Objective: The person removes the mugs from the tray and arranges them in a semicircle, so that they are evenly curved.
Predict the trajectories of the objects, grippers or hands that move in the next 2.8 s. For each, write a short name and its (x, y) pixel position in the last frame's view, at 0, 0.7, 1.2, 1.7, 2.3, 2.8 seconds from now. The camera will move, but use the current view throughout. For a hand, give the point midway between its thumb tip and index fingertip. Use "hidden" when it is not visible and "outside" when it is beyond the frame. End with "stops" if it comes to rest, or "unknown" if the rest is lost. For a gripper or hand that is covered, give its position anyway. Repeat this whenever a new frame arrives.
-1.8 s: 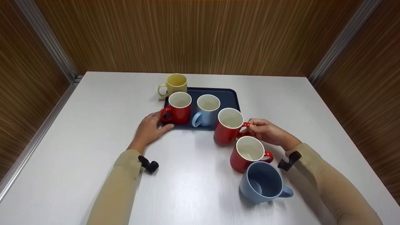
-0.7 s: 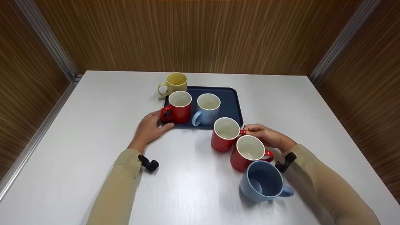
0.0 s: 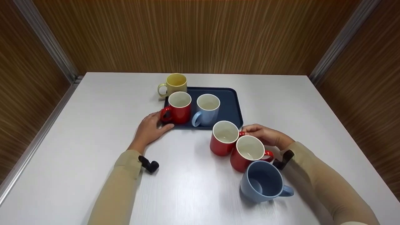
right hand: (248, 135) (248, 135) (252, 124) (255, 114) (251, 108) (243, 107)

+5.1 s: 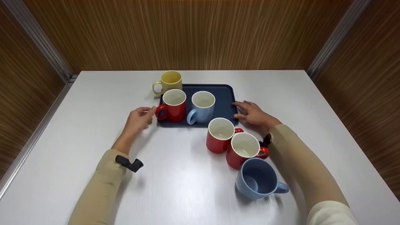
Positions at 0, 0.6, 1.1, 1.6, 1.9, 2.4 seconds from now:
red mug with white interior: (174, 106) (174, 106) (174, 106) (175, 106) (174, 108) (164, 107)
left hand: (158, 107) (161, 107) (165, 107) (167, 111) (164, 111) (154, 114)

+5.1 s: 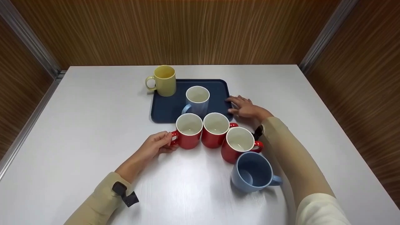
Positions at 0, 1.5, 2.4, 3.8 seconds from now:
left hand: (175, 138) (176, 130) (169, 112) (190, 108)

